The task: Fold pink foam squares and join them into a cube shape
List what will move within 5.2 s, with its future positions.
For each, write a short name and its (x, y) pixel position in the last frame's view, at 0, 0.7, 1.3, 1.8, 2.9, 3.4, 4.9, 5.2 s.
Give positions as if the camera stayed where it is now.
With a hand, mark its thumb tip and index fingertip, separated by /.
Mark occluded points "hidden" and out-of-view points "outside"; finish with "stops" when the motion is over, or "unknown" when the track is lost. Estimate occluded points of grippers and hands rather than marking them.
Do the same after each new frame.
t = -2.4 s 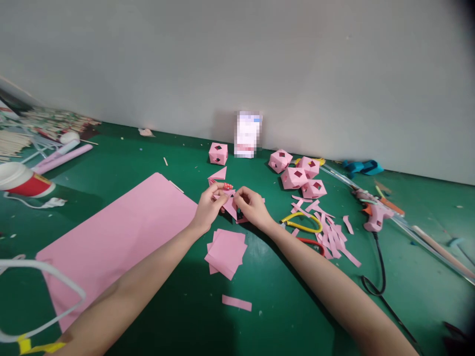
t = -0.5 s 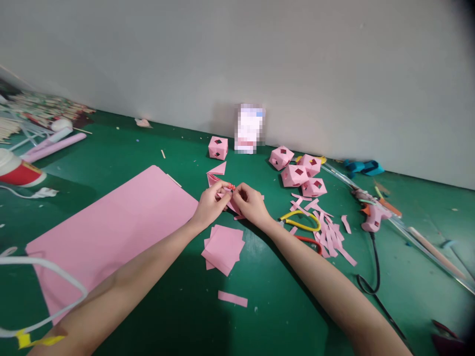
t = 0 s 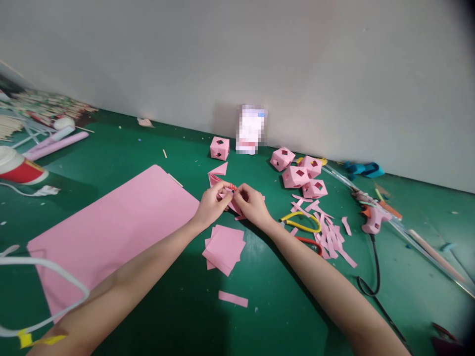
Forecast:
left hand: (233, 194)/(234, 190) (233, 194)/(233, 190) (232, 194)/(234, 190) (232, 189)/(232, 185) (232, 191)/(230, 179) (231, 189)/(229, 181) (232, 191)/(233, 186) (232, 191)/(233, 188)

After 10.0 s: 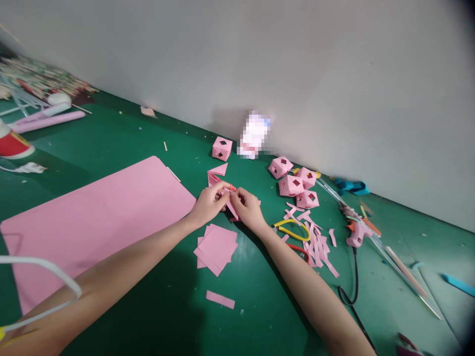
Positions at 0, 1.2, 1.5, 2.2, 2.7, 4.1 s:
folded pink foam square: (231, 204) (231, 201) (231, 201) (231, 200) (228, 197) (237, 186)
left hand: (230, 193)/(234, 189) (229, 190)/(228, 181) (229, 189)/(231, 186) (231, 189)/(231, 184) (224, 186)/(223, 179) (228, 186)/(221, 180)
right hand: (231, 192)/(235, 203) (234, 190)/(237, 202) (233, 191)/(236, 202) (233, 189)/(236, 202) (230, 193)/(231, 191) (241, 184)/(237, 193)

